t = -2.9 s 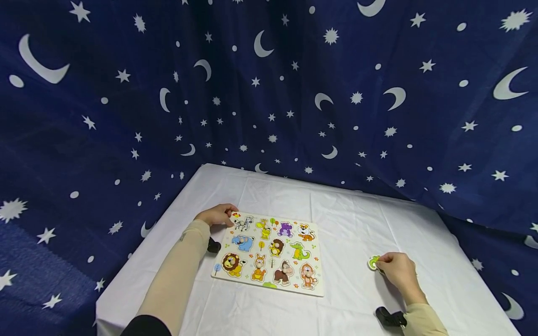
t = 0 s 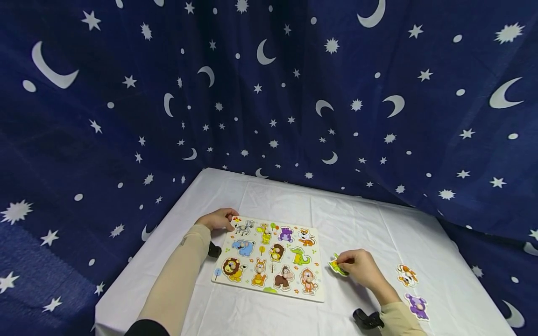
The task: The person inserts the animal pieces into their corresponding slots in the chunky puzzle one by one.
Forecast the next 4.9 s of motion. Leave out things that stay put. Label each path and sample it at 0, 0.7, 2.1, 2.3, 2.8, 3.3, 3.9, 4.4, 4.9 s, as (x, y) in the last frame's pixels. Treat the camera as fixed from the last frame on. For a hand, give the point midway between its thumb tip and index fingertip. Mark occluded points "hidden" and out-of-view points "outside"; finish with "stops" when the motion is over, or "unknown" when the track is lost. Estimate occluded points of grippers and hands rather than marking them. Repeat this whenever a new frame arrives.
green crocodile puzzle piece: (339, 265) (323, 258) (300, 256) stops
right hand: (346, 269) (332, 262) (307, 258) (306, 259) (305, 259) (305, 257) (333, 257) (373, 262) (408, 268)

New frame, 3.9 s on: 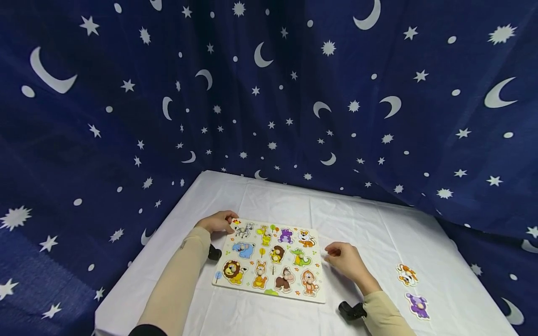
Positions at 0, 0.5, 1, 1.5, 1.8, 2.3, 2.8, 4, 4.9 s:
orange tiger puzzle piece: (407, 274) (407, 274) (406, 274) (405, 274) (406, 274) (404, 273) (400, 270) (382, 263) (370, 259)
right hand: (333, 258) (373, 262) (408, 267) (419, 275) (419, 275) (419, 275) (414, 273) (394, 267) (380, 260)

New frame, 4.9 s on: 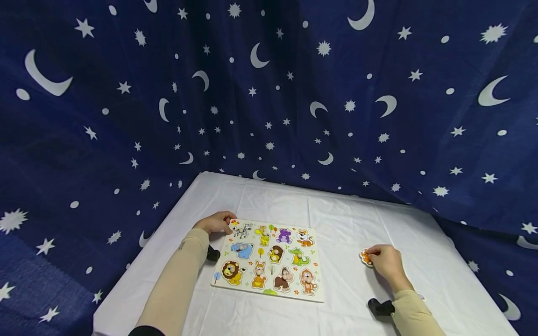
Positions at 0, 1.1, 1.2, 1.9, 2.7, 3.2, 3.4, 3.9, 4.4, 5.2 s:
orange tiger puzzle piece: (367, 258) (358, 253) (358, 253) (347, 250) (339, 249) (334, 246) (333, 246) (327, 245) (323, 244) (317, 243)
right hand: (378, 258) (369, 254) (368, 254) (356, 250) (347, 249) (342, 247) (341, 246) (336, 245) (330, 244) (324, 242)

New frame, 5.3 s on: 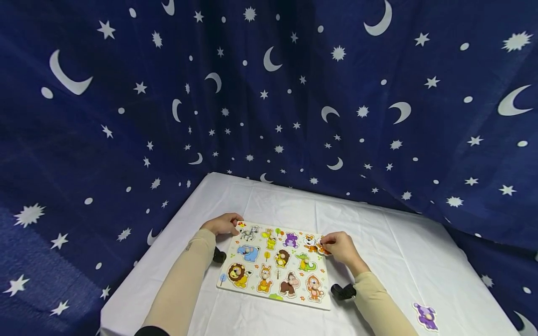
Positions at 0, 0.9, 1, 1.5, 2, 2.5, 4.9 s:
orange tiger puzzle piece: (323, 247) (314, 244) stops
right hand: (330, 248) (321, 245) (320, 245) (317, 246) (316, 247) (328, 249) unknown

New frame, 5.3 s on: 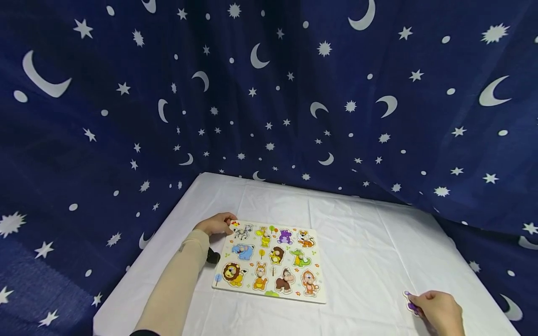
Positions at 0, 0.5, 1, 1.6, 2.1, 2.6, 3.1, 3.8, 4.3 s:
purple hippo puzzle piece: (414, 303) (410, 301) (405, 296) (394, 289) (385, 285) (373, 276) (363, 270) (348, 263) (340, 257)
right hand: (424, 307) (422, 304) (416, 296) (407, 291) (396, 287) (387, 279) (377, 274) (360, 266) (353, 260)

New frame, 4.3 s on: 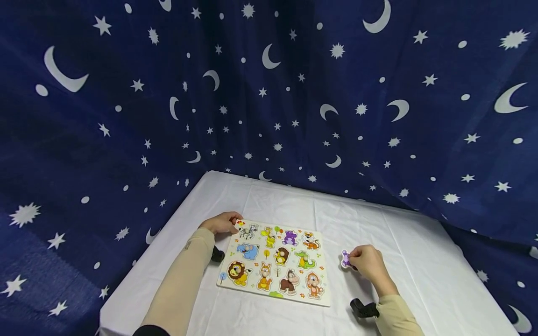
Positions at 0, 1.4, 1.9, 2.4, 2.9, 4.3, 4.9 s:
purple hippo puzzle piece: (346, 260) (331, 252) (323, 248) (314, 245) (309, 243) (291, 240) (289, 239)
right hand: (359, 264) (341, 252) (333, 248) (323, 246) (317, 243) (300, 240) (296, 240)

